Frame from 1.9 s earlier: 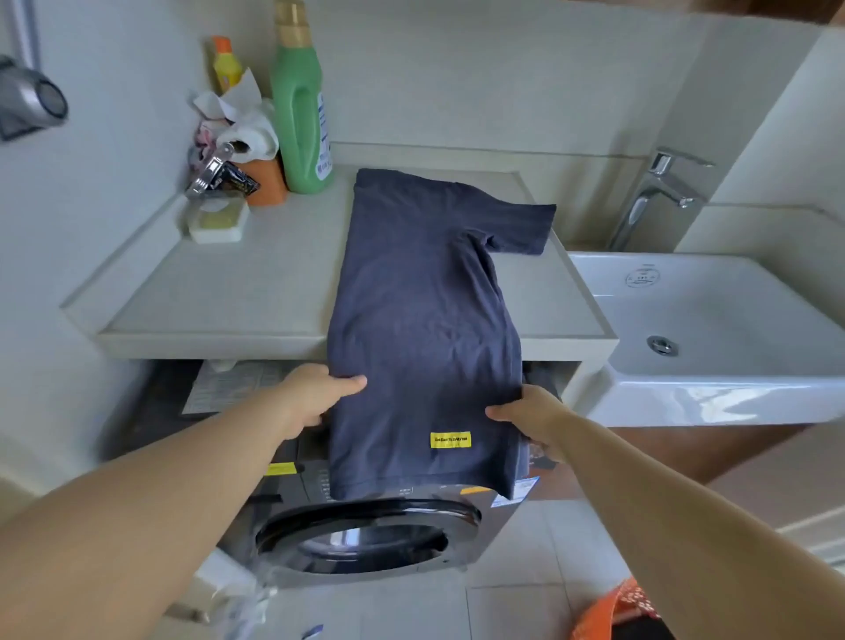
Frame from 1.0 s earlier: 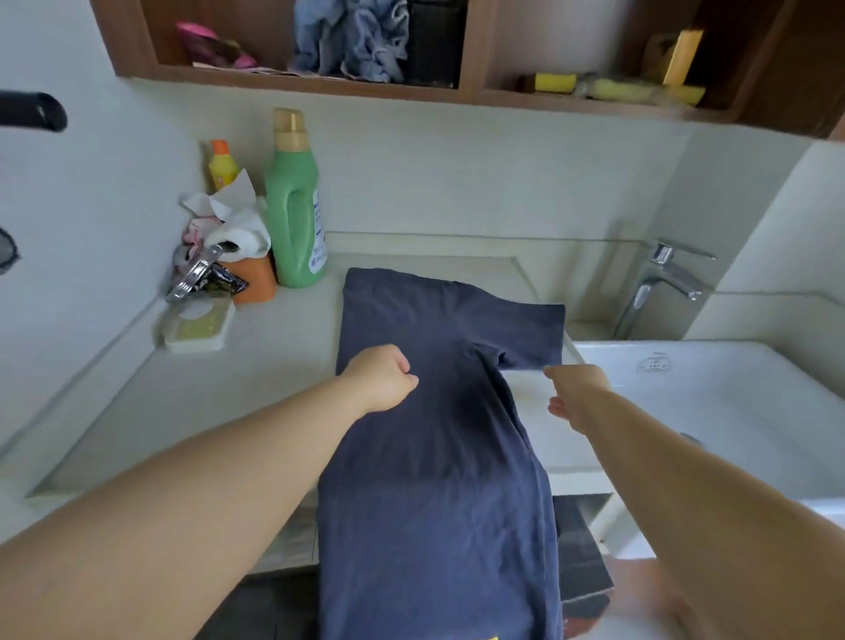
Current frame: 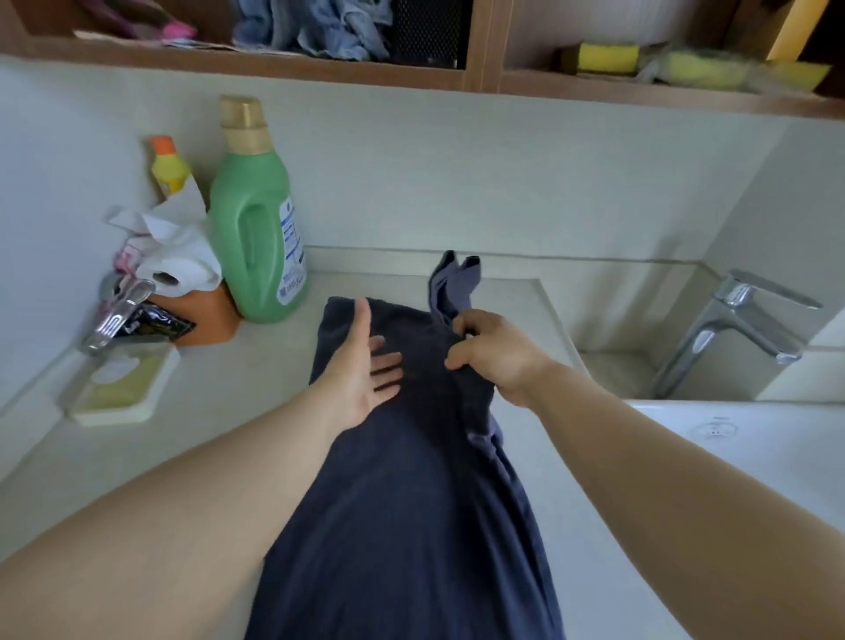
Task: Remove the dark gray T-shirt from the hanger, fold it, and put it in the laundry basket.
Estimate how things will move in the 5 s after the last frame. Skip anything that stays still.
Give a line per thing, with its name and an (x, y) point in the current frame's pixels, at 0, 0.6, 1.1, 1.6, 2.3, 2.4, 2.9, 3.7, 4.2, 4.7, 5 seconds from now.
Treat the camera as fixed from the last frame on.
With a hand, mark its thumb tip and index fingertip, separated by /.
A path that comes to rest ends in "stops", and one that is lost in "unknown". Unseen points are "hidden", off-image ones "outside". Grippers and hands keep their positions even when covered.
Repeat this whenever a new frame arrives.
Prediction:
dark gray T-shirt: (403, 482) (408, 507) (407, 486) (408, 472) (414, 448) (415, 449) (409, 408) (422, 482) (422, 454) (428, 496) (417, 498)
left hand: (368, 297)/(395, 340) (342, 382)/(338, 381) (360, 366)/(349, 365) (364, 348)/(353, 320) (359, 305)/(329, 298) (353, 310)/(331, 311) (330, 258)/(324, 243) (372, 351)/(370, 324) (393, 356)/(376, 315) (344, 418)/(323, 376) (312, 538)/(286, 492)
right hand: (447, 365)/(455, 348) (432, 361)/(415, 330) (443, 330)/(419, 323) (443, 308)/(438, 281) (440, 322)/(455, 295) (436, 328)/(447, 316) (453, 272)/(441, 258) (405, 348)/(419, 317) (399, 347)/(434, 302) (475, 432)/(510, 398) (495, 551)/(535, 500)

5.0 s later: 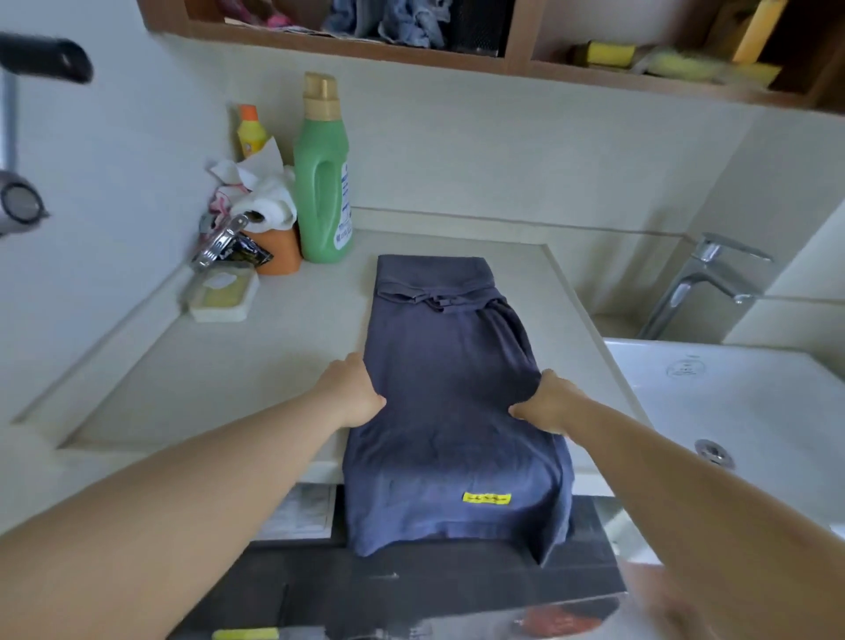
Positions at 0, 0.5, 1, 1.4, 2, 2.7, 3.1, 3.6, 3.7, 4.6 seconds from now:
dark gray T-shirt: (449, 396) (464, 427) (465, 441) (469, 379) (448, 351) (456, 355) (441, 342) (450, 352) (451, 349) (462, 366)
left hand: (382, 396)/(359, 370) (368, 498)/(370, 499) (353, 496)/(348, 474) (371, 378)/(370, 374) (367, 340)/(355, 342) (361, 386)/(345, 392) (325, 376)/(312, 370) (347, 375)/(333, 383) (349, 373)/(336, 379) (374, 334)/(365, 343)
right hand: (515, 409)/(544, 383) (543, 515)/(564, 537) (593, 531)/(596, 476) (591, 423)/(575, 400) (522, 342)/(537, 356) (536, 420)/(550, 420) (623, 388)/(636, 394) (549, 360)/(546, 376) (559, 339)/(552, 366) (553, 329)/(554, 325)

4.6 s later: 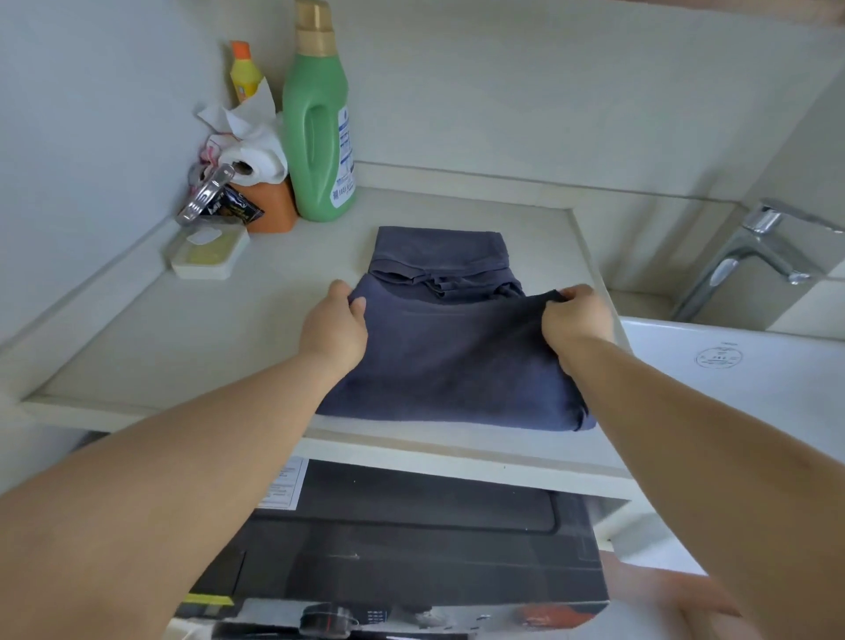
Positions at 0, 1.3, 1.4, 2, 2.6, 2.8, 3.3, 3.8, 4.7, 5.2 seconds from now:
dark gray T-shirt: (449, 337) (449, 330) (446, 326) (454, 297) (445, 300) (444, 295) (434, 294) (442, 293) (451, 308) (451, 304)
left hand: (353, 296)/(345, 306) (333, 392)/(361, 373) (335, 384)/(349, 378) (350, 225)/(355, 236) (365, 242)/(353, 264) (356, 265)/(334, 276) (355, 286)/(343, 297) (348, 278)/(336, 289) (375, 243)/(351, 248) (402, 238)/(382, 221)
right hand: (556, 301)/(560, 298) (551, 408)/(522, 375) (564, 394)/(545, 395) (586, 241)/(595, 234) (529, 249)/(535, 264) (539, 258)/(548, 280) (526, 337)/(532, 337) (563, 337)/(564, 338) (534, 263)/(533, 269) (526, 224)/(521, 222)

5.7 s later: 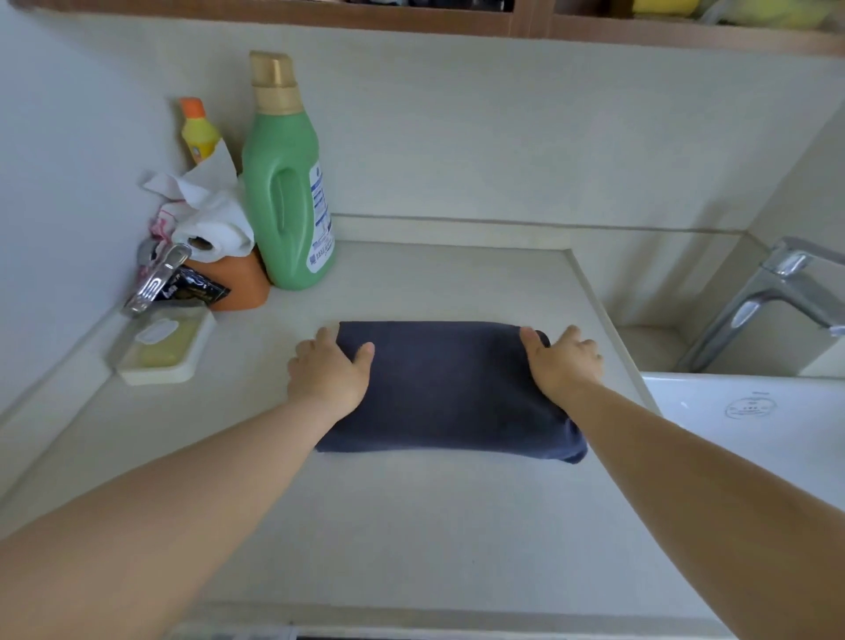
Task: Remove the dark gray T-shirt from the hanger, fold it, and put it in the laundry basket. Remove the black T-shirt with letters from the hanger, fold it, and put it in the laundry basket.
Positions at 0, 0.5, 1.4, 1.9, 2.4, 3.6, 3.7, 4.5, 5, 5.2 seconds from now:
dark gray T-shirt: (446, 388) (477, 418) outside outside outside hidden hidden hidden hidden hidden
left hand: (365, 342)/(324, 333) (424, 396)/(402, 389) outside outside outside unknown
right hand: (528, 328)/(561, 340) (536, 401)/(554, 407) unknown

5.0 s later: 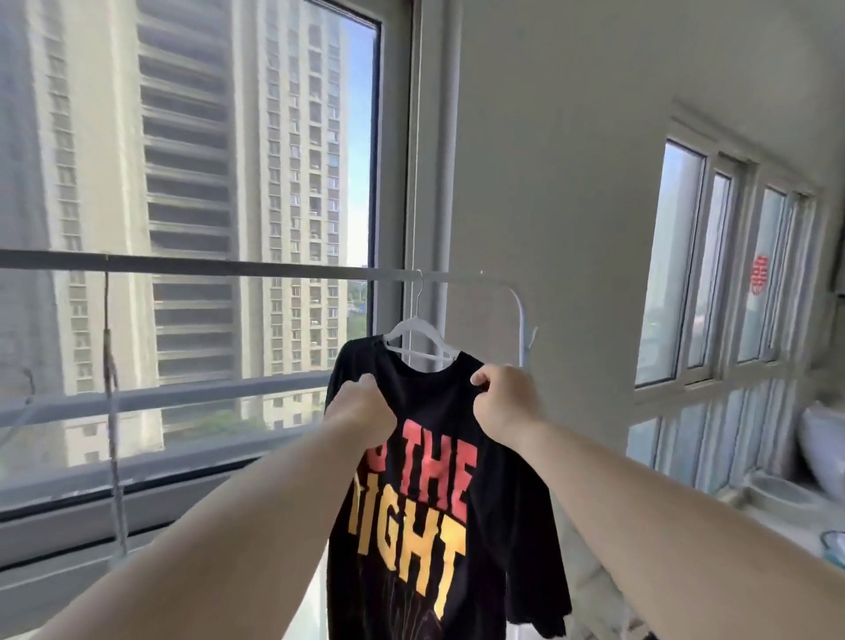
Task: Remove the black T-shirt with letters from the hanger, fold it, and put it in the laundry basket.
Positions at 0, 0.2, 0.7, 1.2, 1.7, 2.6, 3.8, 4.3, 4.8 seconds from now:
black T-shirt with red and yellow letters: (429, 508) (432, 486) (436, 456) (446, 534) outside outside outside outside (201, 621)
white clothes hanger: (417, 339) (417, 336) (422, 312) (463, 392) (436, 562) (419, 604) (396, 541) (348, 392) (262, 371)
left hand: (371, 409)/(371, 388) (363, 373)/(364, 344) (376, 344)/(359, 315) (395, 409)/(373, 422) (392, 596)/(313, 618) outside (351, 493)/(339, 499) (259, 454)/(271, 464) (233, 398)/(249, 407)
right hand: (493, 397)/(472, 380) (466, 358)/(461, 336) (463, 334)/(463, 338) (514, 414)/(519, 419) (403, 534)/(425, 573) (417, 570)/(420, 603) (493, 548)/(505, 577) (395, 396)/(390, 418) (324, 385)/(315, 400)

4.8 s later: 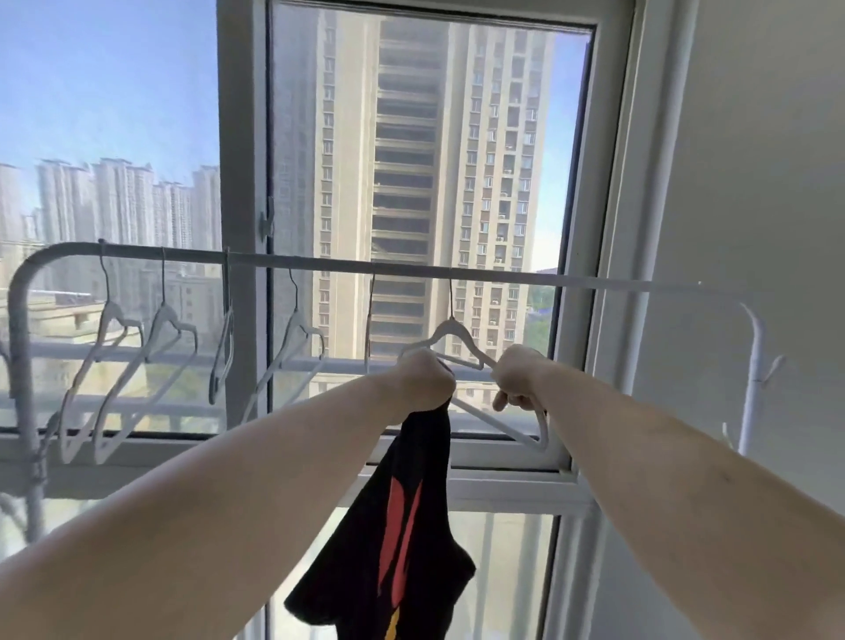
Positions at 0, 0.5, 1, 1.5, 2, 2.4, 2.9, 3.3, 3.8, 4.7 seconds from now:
black T-shirt with red and yellow letters: (400, 541) outside outside hidden hidden hidden hidden hidden hidden hidden
white clothes hanger: (462, 359) (467, 377) (467, 377) (467, 377) hidden hidden hidden hidden hidden hidden
left hand: (441, 376)/(453, 385) (437, 428)/(457, 426) (155, 605)/(183, 591) unknown
right hand: (510, 379)/(501, 391) (461, 472)/(453, 454) outside outside outside unknown

